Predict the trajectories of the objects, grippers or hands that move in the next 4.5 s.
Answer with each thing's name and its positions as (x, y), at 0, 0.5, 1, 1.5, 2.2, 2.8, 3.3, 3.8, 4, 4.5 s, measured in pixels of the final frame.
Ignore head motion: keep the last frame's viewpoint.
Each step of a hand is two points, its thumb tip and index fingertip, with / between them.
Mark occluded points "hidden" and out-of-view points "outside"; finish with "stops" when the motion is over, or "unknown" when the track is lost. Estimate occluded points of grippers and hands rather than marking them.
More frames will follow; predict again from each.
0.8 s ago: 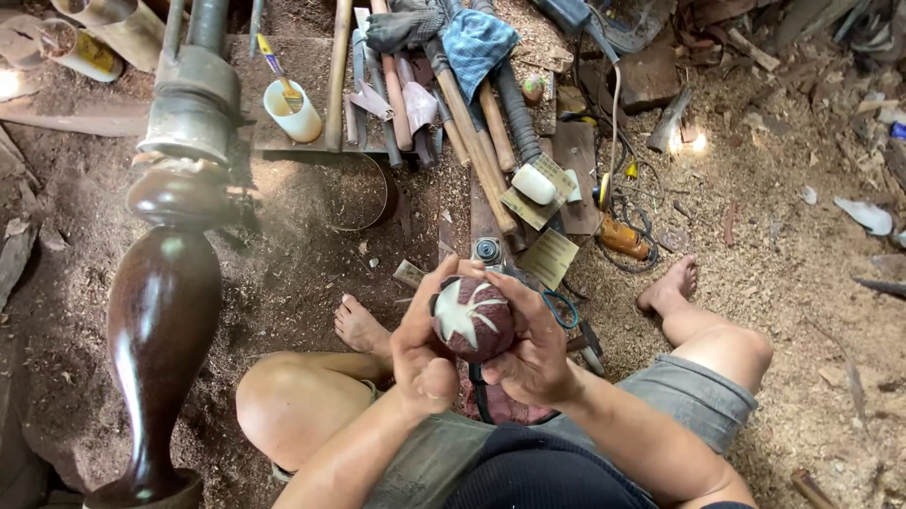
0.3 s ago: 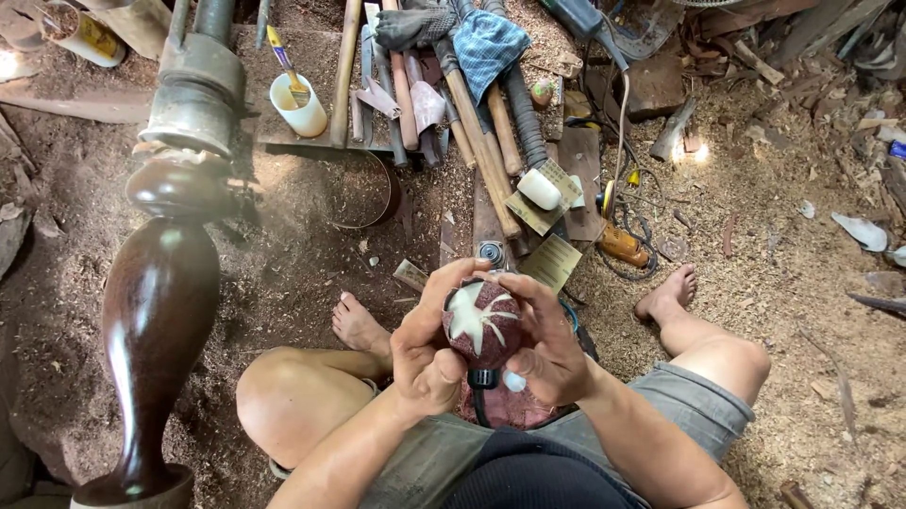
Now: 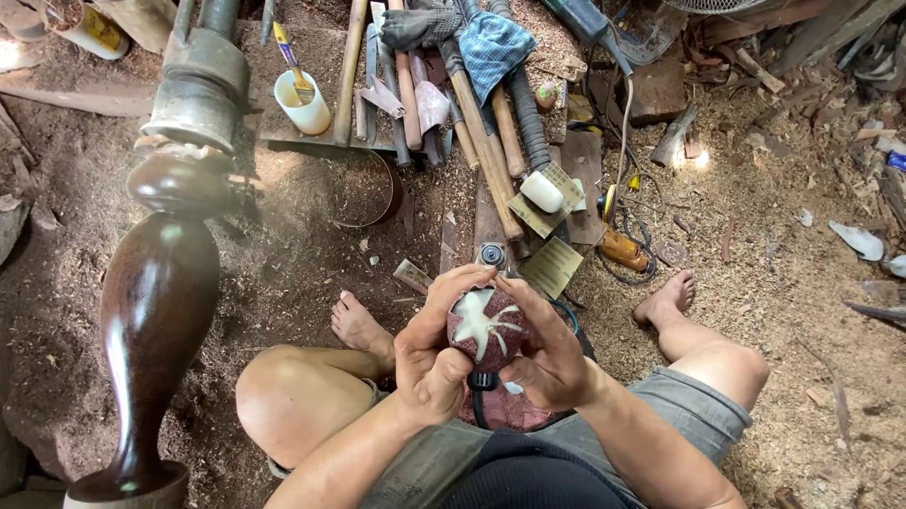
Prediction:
maroon sandpaper-covered sanding head with white star-shaped tip: (487, 328) (496, 344) (509, 365) (508, 380) (506, 383) (508, 361) (519, 344) (518, 340) (518, 334) (507, 328)
left hand: (456, 370)/(481, 277) (470, 381)/(495, 296) (484, 397)/(512, 320) (496, 409)/(517, 342) (495, 410)/(511, 345) (510, 377)/(513, 315) (525, 371)/(512, 300) (542, 417)/(519, 296) (526, 366)/(514, 294) (498, 359)/(495, 296)
right hand: (511, 375)/(514, 282) (513, 384)/(530, 311) (520, 384)/(535, 322) (529, 383)/(539, 341) (540, 379)/(534, 346) (549, 393)/(528, 320) (547, 368)/(547, 322) (565, 361)/(538, 300) (559, 365)/(538, 294) (518, 370)/(517, 290)

